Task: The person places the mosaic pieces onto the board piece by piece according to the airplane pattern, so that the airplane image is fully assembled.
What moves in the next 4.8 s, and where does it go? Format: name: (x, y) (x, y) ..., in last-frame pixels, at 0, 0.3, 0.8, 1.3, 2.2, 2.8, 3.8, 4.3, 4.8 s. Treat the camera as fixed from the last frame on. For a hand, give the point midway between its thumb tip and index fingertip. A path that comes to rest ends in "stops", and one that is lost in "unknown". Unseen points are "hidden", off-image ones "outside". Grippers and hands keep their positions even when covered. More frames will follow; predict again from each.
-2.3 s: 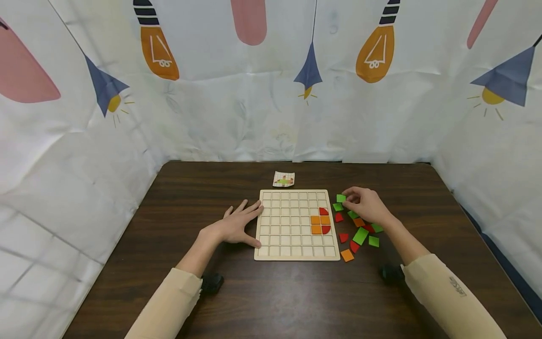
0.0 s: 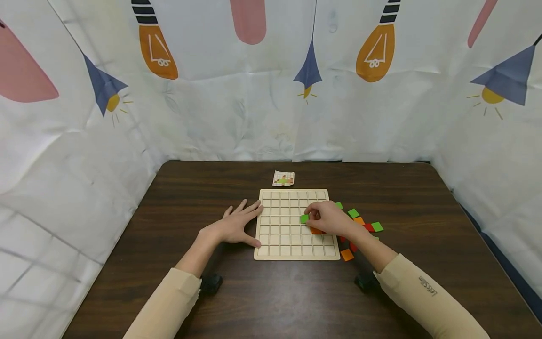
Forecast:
green square mosaic tile: (340, 205) (340, 205) (340, 205) (340, 205) (337, 203) (330, 204) (315, 220) (310, 225) (307, 228)
right hand: (297, 222) (300, 220) (319, 210) (334, 204) (332, 206) (324, 207) (308, 223) (302, 229) (300, 231)

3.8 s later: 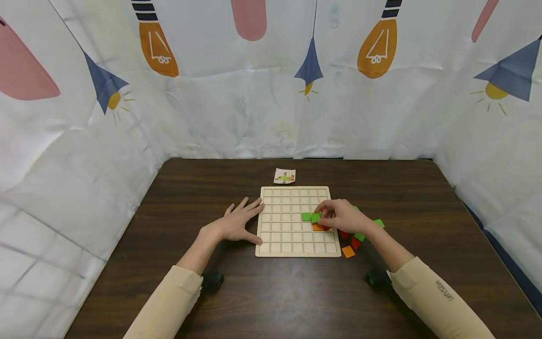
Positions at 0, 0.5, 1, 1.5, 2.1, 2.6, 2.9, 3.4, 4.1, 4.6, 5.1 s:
green square mosaic tile: (316, 218) (311, 223) (308, 226) stops
green square mosaic tile: (354, 211) (354, 211) (354, 211) (354, 211) (354, 211) (354, 211) (354, 211) (351, 207) (351, 206) (350, 202) (336, 207)
right hand: (309, 221) (303, 226) (301, 229) (300, 230) (311, 222) (334, 210) (343, 208) (346, 206) (346, 209) (345, 205) (331, 209)

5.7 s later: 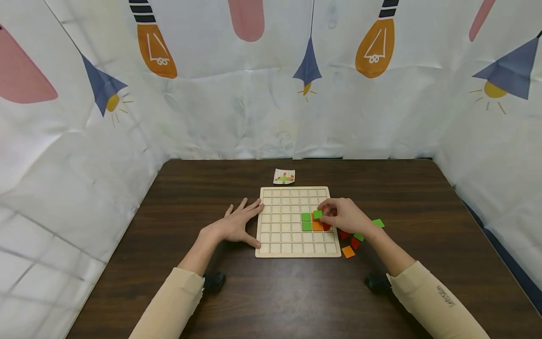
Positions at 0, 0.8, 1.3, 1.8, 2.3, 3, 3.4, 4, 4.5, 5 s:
green square mosaic tile: (318, 215) (302, 215) (297, 215) stops
right hand: (312, 217) (294, 219) (290, 219) (290, 219) (294, 220) (324, 217) (354, 215) (375, 222) stops

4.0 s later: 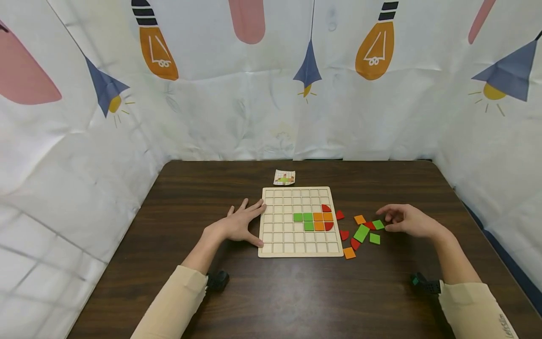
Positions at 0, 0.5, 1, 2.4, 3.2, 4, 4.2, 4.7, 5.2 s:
green square mosaic tile: (379, 225) (378, 224) (378, 224) (341, 218) (313, 223) (301, 226) stops
right hand: (375, 223) (374, 226) (375, 226) (336, 220) (307, 227) (294, 229) (293, 229) (292, 230) (297, 228)

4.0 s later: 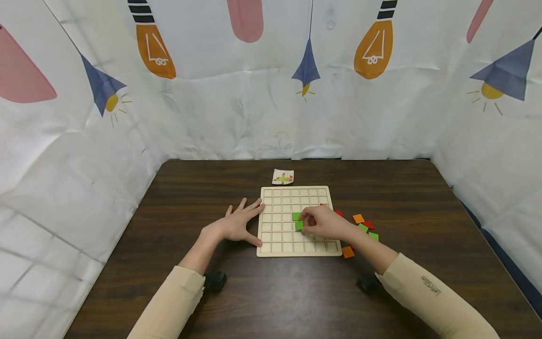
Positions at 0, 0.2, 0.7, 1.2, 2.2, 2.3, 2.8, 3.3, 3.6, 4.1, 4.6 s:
green square mosaic tile: (362, 228) (362, 228) (362, 228) (362, 228) (362, 228) (362, 228) (362, 228) (359, 225) (354, 221) (351, 220) (349, 218)
right hand: (293, 229) (292, 228) (290, 229) (296, 228) (329, 218) (332, 217) (351, 220) (353, 224) (350, 221) (345, 222) (343, 221)

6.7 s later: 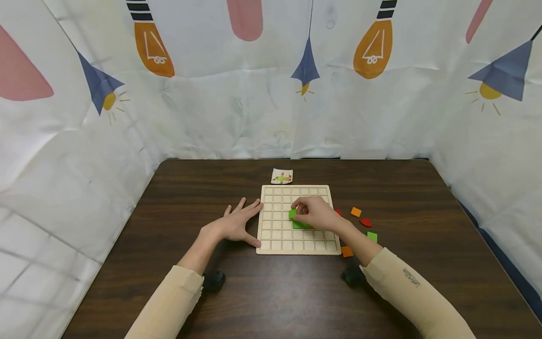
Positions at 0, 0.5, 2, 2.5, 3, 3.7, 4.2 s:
right hand: (284, 217) (279, 216) (303, 214) (328, 214) (346, 223) (350, 228) (350, 229)

